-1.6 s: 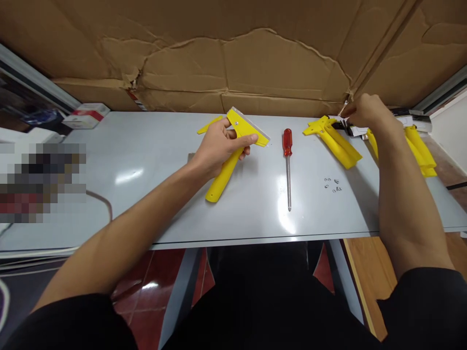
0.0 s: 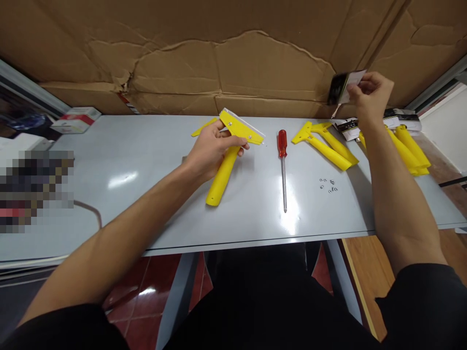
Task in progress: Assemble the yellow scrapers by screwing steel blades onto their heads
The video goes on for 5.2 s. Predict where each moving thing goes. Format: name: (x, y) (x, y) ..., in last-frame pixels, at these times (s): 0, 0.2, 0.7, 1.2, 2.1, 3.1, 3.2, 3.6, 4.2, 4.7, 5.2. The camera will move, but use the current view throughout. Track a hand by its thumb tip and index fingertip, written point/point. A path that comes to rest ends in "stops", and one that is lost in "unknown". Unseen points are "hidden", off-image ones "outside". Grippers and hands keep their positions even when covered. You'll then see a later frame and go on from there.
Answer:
assembled yellow scraper: (231, 156) (223, 139) (181, 100) (178, 98) (196, 110) (236, 145) (237, 144) (271, 157) (269, 162) (266, 167) (268, 161)
black and white packaging card: (346, 87) (345, 47) (269, 129) (264, 146) (257, 155) (256, 157) (256, 154) (267, 136) (250, 127) (245, 143) (243, 139)
left hand: (250, 143)/(242, 130) (238, 127)/(232, 116) (204, 79)/(201, 93) (188, 71)/(199, 99) (229, 94)/(221, 113) (261, 132)/(254, 135) (257, 127)/(250, 127) (256, 142)/(245, 106) (245, 128)/(235, 116) (255, 140)/(250, 144) (254, 132)/(246, 142)
right hand: (347, 87)/(349, 83) (349, 59)/(360, 58) (287, 133)/(293, 131) (277, 150)/(281, 140) (268, 150)/(266, 150) (281, 206)/(260, 134) (276, 198)/(259, 137) (277, 145)/(276, 147) (269, 155)/(270, 146) (265, 168)/(268, 141) (273, 161)/(277, 116)

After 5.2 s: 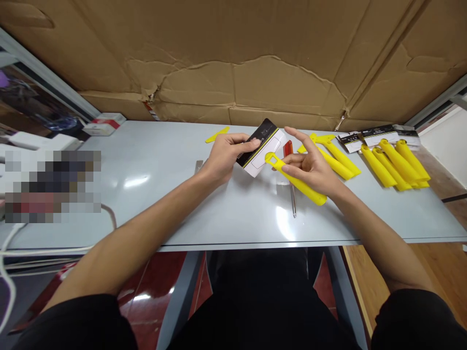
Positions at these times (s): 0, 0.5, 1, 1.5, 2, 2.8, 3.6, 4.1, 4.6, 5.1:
assembled yellow scraper: (282, 167) (288, 162) (389, 130) (399, 139) (398, 142) (406, 150) stops
black and white packaging card: (261, 148) (268, 154) (380, 110) (394, 125) (386, 131) stops
yellow scraper handle: (328, 159) (328, 159) (328, 159) (328, 159) (328, 159) (326, 149) (273, 177) (273, 186) stops
left hand: (267, 142)/(258, 150) (272, 153)/(268, 146) (256, 149)/(261, 141) (258, 151)/(262, 143) (259, 153)/(263, 146) (258, 158)/(263, 159) (259, 154)/(260, 155) (242, 146)/(245, 146) (232, 156)/(226, 151) (212, 169)/(206, 161)
right hand: (283, 168)/(286, 128) (291, 173)/(269, 159) (379, 136)/(383, 117) (387, 143)/(394, 126) (389, 144)/(394, 134) (326, 152)/(323, 141) (290, 165)/(283, 161) (297, 167)/(293, 165) stops

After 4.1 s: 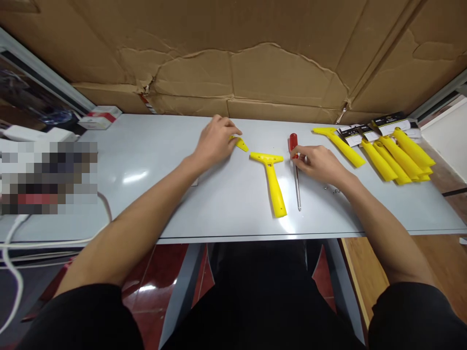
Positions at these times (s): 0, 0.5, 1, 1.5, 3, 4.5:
steel blade: (200, 165) (200, 165) (195, 166) (237, 141) (288, 146) (287, 148)
left hand: (241, 140)/(244, 140) (230, 149)/(225, 145) (211, 163)/(204, 155) (246, 141)/(242, 131) (270, 147)/(252, 145) (269, 153)/(261, 137)
right hand: (297, 160)/(293, 159) (301, 158)/(297, 157) (299, 158)/(295, 157) (289, 153)/(287, 141) (303, 145)/(299, 150) (300, 146)/(301, 144)

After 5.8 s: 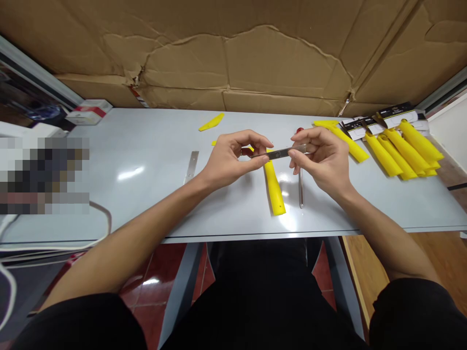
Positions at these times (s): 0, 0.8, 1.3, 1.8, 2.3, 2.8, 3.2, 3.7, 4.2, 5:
yellow scraper handle: (271, 178) (270, 177) (279, 180) (275, 184) (245, 174) (257, 171) (257, 169) (256, 170) (210, 141) (233, 173)
yellow clamp plate: (228, 144) (228, 144) (228, 144) (228, 144) (228, 144) (228, 144) (228, 144) (228, 144) (228, 144) (303, 123)
steel blade: (286, 152) (289, 132) (278, 142) (273, 144) (272, 146) (273, 158) (276, 161) (276, 161) (220, 100) (263, 147)
left hand: (276, 160)/(271, 150) (257, 155)/(254, 148) (269, 158)/(258, 145) (276, 157)/(268, 144) (275, 143)/(269, 137) (287, 160)/(272, 162) (286, 165)/(271, 168) (287, 167)/(272, 169) (226, 92)/(219, 111) (270, 145)/(261, 151)
right hand: (288, 158)/(291, 141) (298, 138)/(305, 137) (291, 147)/(295, 142) (289, 156)/(292, 146) (272, 170)/(279, 164) (269, 176)/(277, 170) (270, 177)/(283, 175) (272, 176)/(284, 176) (251, 165)/(244, 154) (304, 116)/(310, 124)

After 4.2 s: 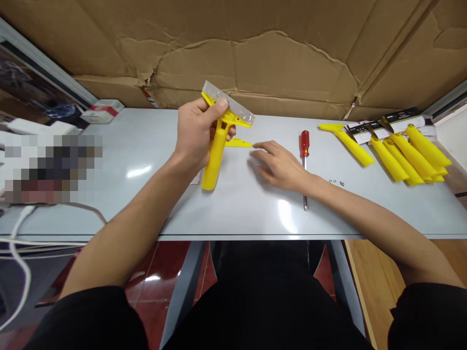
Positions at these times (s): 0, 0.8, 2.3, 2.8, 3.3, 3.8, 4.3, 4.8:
yellow scraper handle: (218, 143) (240, 174) (245, 178) (244, 182) (244, 183) (244, 183) (243, 181) (244, 179)
yellow clamp plate: (239, 144) (311, 127) (296, 154) (285, 157) (280, 161) stops
steel blade: (229, 103) (268, 149) (277, 158) (277, 158) (273, 154) (287, 173) (285, 179) (282, 157)
left hand: (235, 96)/(227, 113) (276, 147)/(266, 153) (271, 170)/(277, 162) (275, 173)/(279, 166) (280, 177)/(281, 167) (286, 175)/(278, 167) (285, 172)/(280, 162) (286, 169)/(278, 160)
right hand: (256, 166)/(249, 155) (310, 120)/(315, 127) (292, 150)/(280, 141) (285, 158)/(277, 146) (276, 159)/(272, 153) (271, 165)/(274, 156) (281, 164)/(272, 158) (284, 158)/(277, 153)

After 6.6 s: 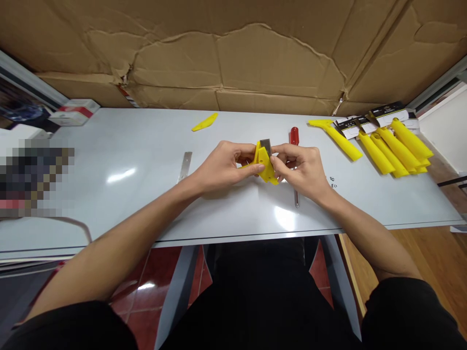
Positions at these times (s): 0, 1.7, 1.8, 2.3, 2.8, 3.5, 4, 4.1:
yellow scraper handle: (246, 165) (245, 162) (246, 160) (231, 171) (226, 173) (221, 175) (227, 173) (228, 173)
yellow clamp plate: (266, 165) (294, 264) (293, 265) (290, 258) (298, 284) (273, 149) (262, 153) (262, 153)
steel blade: (269, 154) (257, 161) (258, 160) (259, 156) (253, 150) (248, 143) (251, 145) (252, 145)
left hand: (271, 168)/(266, 169) (265, 165)/(256, 161) (266, 166)/(257, 161) (270, 165)/(260, 156) (270, 158)/(256, 151) (269, 150)/(254, 147) (273, 160)/(262, 154) (271, 161)/(263, 154)
right hand: (270, 158)/(264, 158) (306, 259)/(298, 254) (299, 280)/(293, 268) (295, 257)/(293, 250) (308, 289)/(314, 288) (269, 151)/(266, 100) (259, 154)/(255, 116) (258, 154)/(254, 128)

